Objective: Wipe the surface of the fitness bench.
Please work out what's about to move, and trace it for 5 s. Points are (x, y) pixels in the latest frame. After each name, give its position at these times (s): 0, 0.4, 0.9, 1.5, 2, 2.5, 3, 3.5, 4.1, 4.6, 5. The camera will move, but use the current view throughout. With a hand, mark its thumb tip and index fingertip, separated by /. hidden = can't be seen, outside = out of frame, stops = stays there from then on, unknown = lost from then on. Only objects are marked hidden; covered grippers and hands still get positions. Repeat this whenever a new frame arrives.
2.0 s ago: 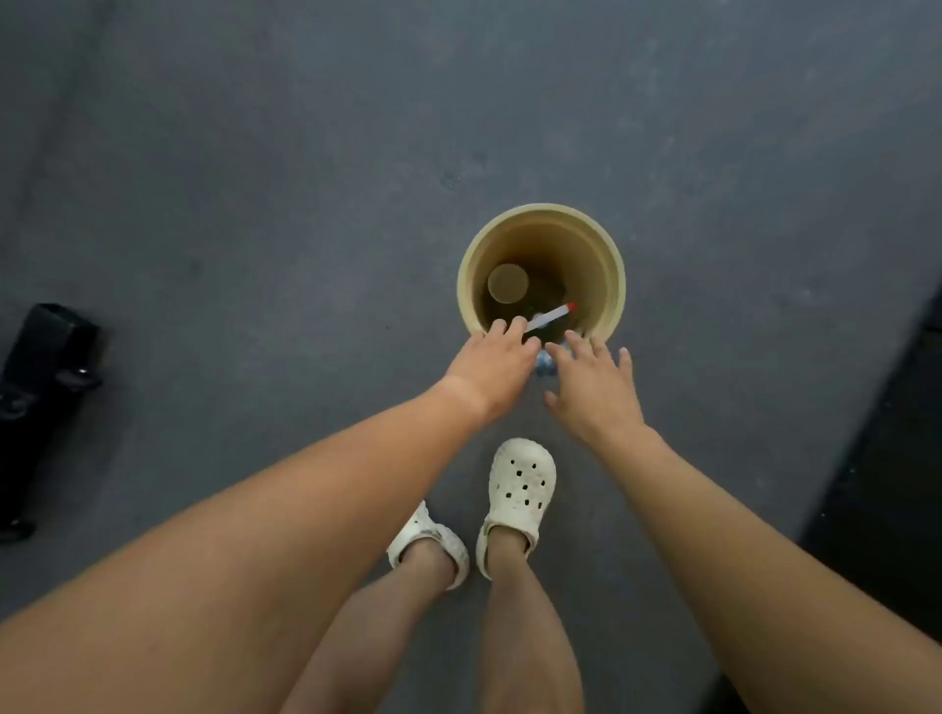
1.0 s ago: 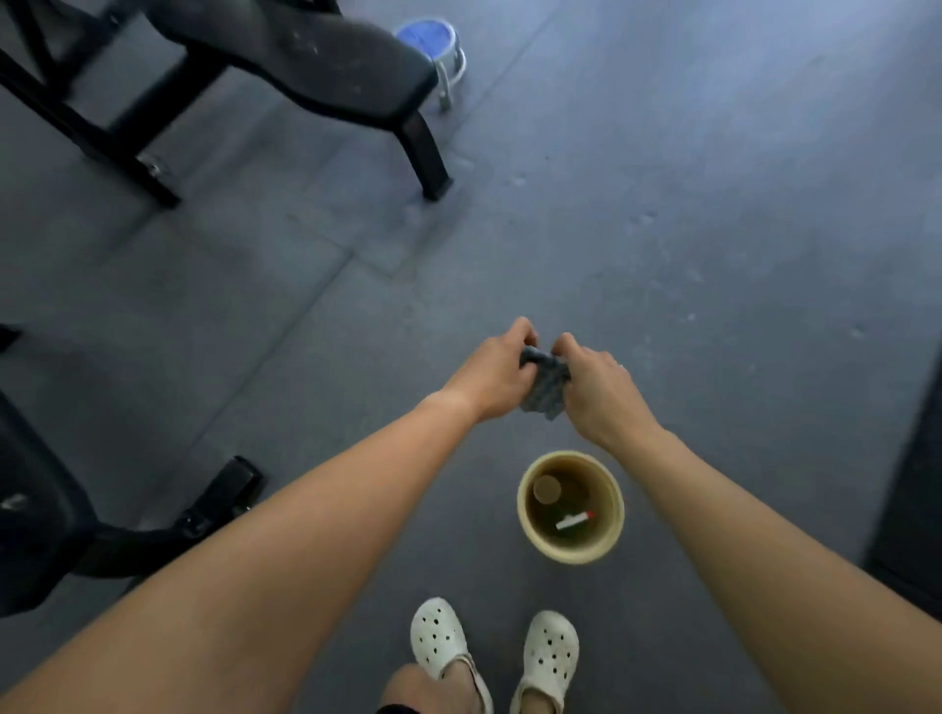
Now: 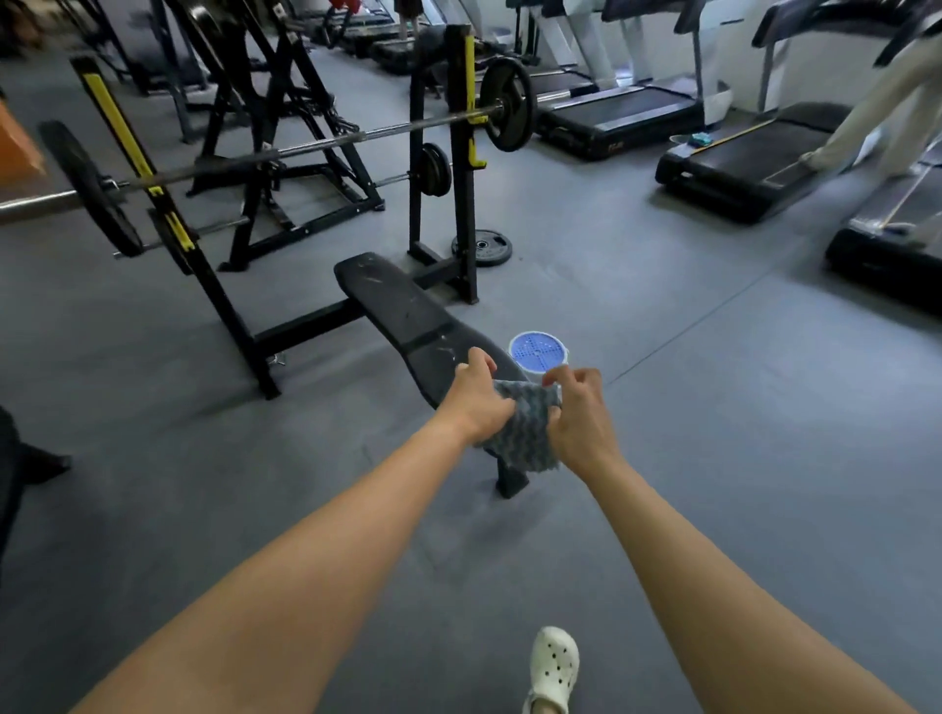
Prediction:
blue-gray patterned rag: (527, 424) (519, 294) (489, 213) (460, 194) (446, 198) (406, 220) (390, 265) (373, 257) (380, 261) (378, 259) (386, 267)
left hand: (509, 397)/(491, 373) (504, 301)/(495, 285) (482, 217)/(484, 219) (461, 199)/(455, 195) (444, 201)/(434, 203) (409, 237)/(399, 241) (404, 267)/(394, 277) stops
right hand: (565, 411)/(546, 386) (535, 278)/(521, 284) (483, 212)/(496, 221) (463, 192)/(466, 195) (450, 193)/(442, 193) (415, 217)/(400, 215) (401, 265)/(388, 265) (381, 256)/(372, 257) (386, 262)/(376, 264) (384, 260)/(373, 261) (391, 264)/(379, 265)

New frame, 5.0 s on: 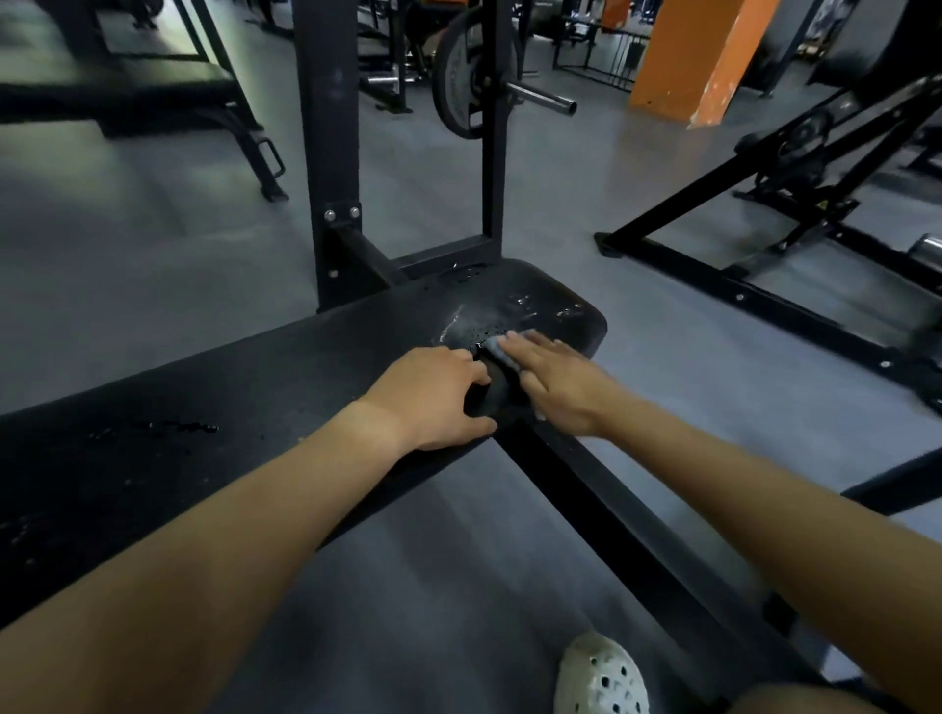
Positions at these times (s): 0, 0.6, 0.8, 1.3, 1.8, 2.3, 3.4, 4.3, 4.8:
blue-gray patterned rag: (502, 353) (506, 373) (560, 354) (522, 355) (513, 339) (510, 343) (506, 344) (520, 287) (509, 296)
left hand: (503, 419)/(490, 375) (501, 410)/(494, 365) (495, 416)/(493, 372) (527, 404)/(514, 370) (525, 388)/(516, 363) (526, 392)/(517, 364) (506, 365)/(494, 342) (440, 325)/(432, 332) (438, 330)/(435, 329)
right hand: (528, 368)/(505, 331) (531, 387)/(502, 346) (578, 375)/(552, 334) (543, 369)/(518, 343) (522, 350)/(510, 318) (528, 353)/(508, 325) (520, 354)/(503, 325) (530, 298)/(524, 285) (522, 305)/(513, 289)

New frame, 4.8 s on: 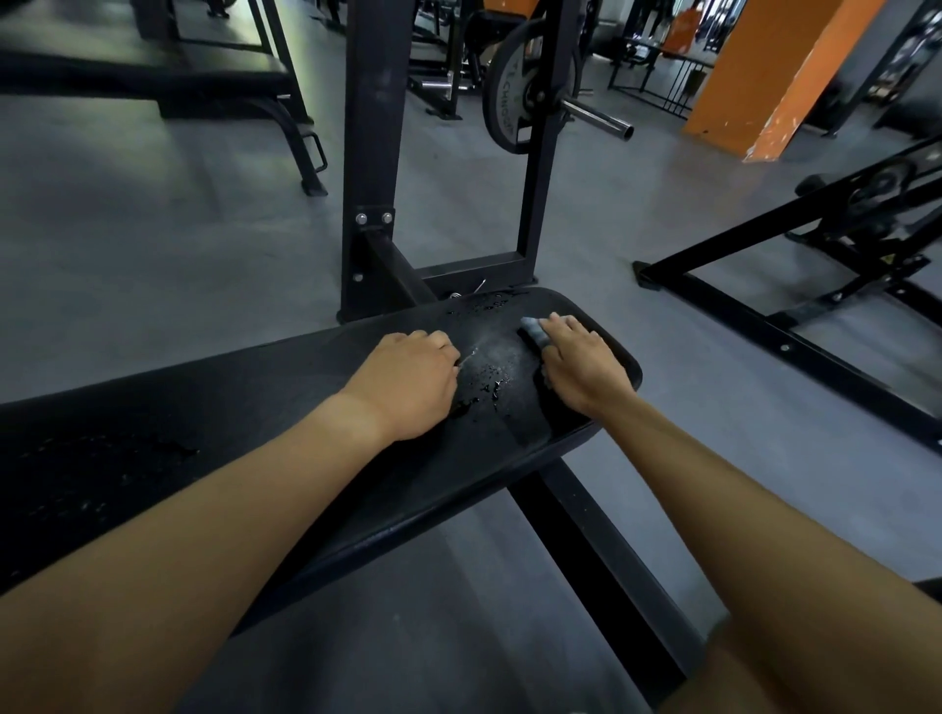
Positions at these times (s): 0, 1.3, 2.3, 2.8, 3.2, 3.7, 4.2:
blue-gray patterned rag: (537, 333) (485, 340) (567, 337) (543, 337) (502, 364) (499, 318) (471, 304)
left hand: (453, 363)/(451, 360) (406, 370)/(408, 371) (470, 362)/(461, 345) (459, 353)/(448, 352) (456, 347)/(449, 350) (441, 345)/(455, 339) (436, 346)/(452, 339)
right hand: (551, 345)/(542, 324) (495, 357)/(496, 332) (581, 355)/(572, 334) (564, 354)/(548, 321) (522, 382)/(504, 343) (511, 339)/(503, 306) (486, 317)/(477, 292)

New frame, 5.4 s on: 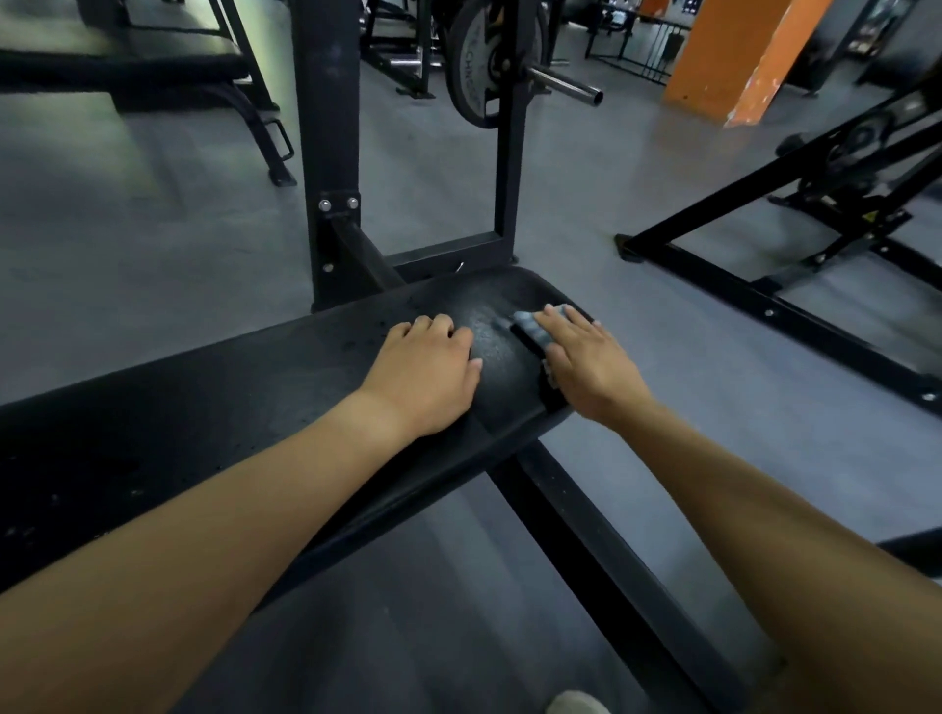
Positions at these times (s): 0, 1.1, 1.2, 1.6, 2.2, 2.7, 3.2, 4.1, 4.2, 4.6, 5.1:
blue-gray patterned rag: (534, 328) (571, 357) (588, 346) (588, 353) (559, 360) (458, 412) (431, 429) (503, 390) (492, 399) (490, 412) (403, 455)
left hand: (476, 356)/(461, 343) (501, 401)/(497, 376) (505, 403)/(498, 375) (509, 414)/(497, 378) (503, 427)/(496, 385) (463, 482)/(401, 409) (443, 480)/(395, 421) (385, 474)/(368, 431) (386, 472)/(367, 435) (386, 473)/(366, 445) (381, 477)/(371, 439)
right hand: (554, 341)/(538, 313) (590, 386)/(575, 350) (603, 371)/(584, 344) (593, 390)/(591, 349) (578, 404)/(563, 360) (483, 450)/(465, 400) (452, 456)/(429, 414) (526, 414)/(516, 373) (510, 426)/(502, 384) (522, 459)/(501, 392) (440, 480)/(405, 428)

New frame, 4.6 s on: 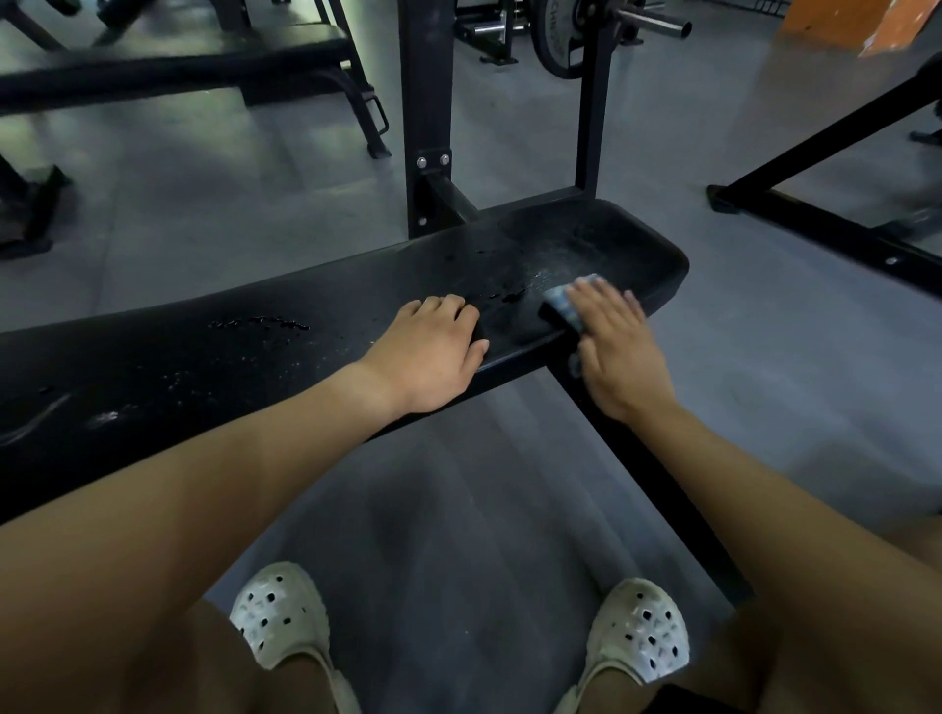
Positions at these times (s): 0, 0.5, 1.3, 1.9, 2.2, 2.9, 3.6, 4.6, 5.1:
blue-gray patterned rag: (565, 303) (494, 329) (535, 274) (558, 242) (552, 238) (512, 222) (463, 239) (433, 252) (424, 237)
left hand: (481, 340)/(465, 326) (478, 342)/(469, 321) (474, 321)/(465, 314) (473, 285)/(464, 275) (474, 277)/(459, 265) (464, 272)/(454, 260) (452, 273)/(443, 259) (401, 292)/(391, 268) (398, 293)/(388, 271)
right hand: (592, 341)/(575, 288) (523, 346)/(495, 313) (552, 295)/(544, 277) (574, 251)/(567, 243) (573, 243)/(559, 233) (521, 242)/(518, 219) (483, 251)/(462, 229) (447, 264)/(436, 239) (433, 246)/(425, 227)

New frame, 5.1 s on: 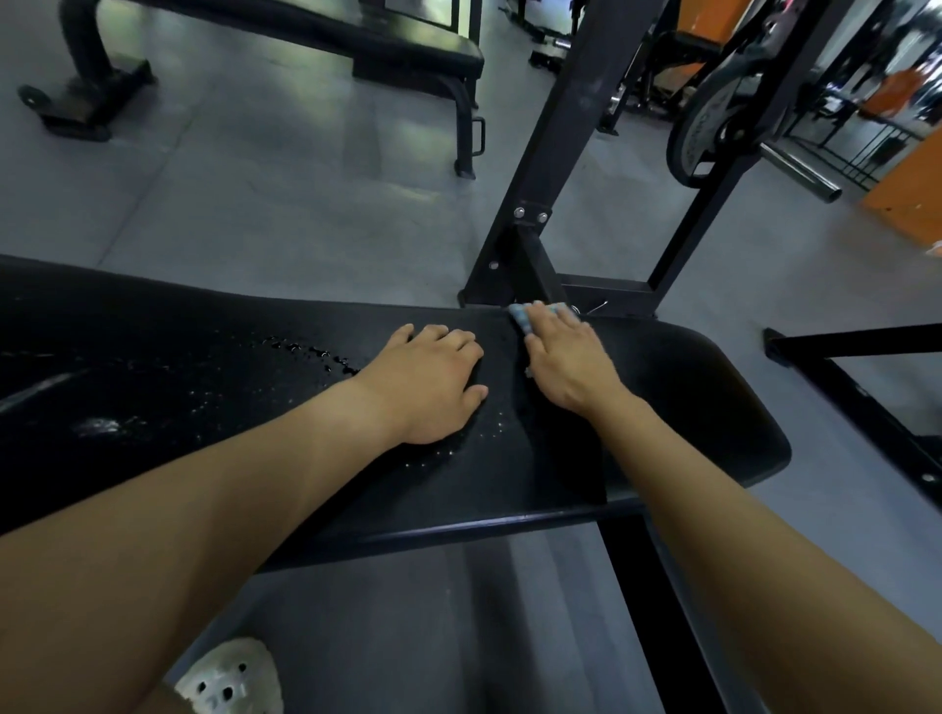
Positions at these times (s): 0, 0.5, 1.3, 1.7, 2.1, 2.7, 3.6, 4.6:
blue-gray patterned rag: (524, 318) (511, 315) (513, 416) (565, 399) (605, 393) (627, 389) (524, 454) (498, 444)
left hand: (486, 382)/(477, 345) (486, 381)/(477, 348) (484, 445)/(467, 411) (507, 512)/(482, 424) (521, 516)/(492, 418) (539, 524)/(497, 427) (514, 526)/(495, 423) (497, 536)/(481, 427)
right hand: (533, 334)/(527, 305) (522, 332)/(513, 304) (534, 437)/(516, 390) (574, 423)/(569, 383) (621, 410)/(611, 377) (647, 408)/(635, 379) (528, 499)/(524, 443) (509, 481)/(493, 418)

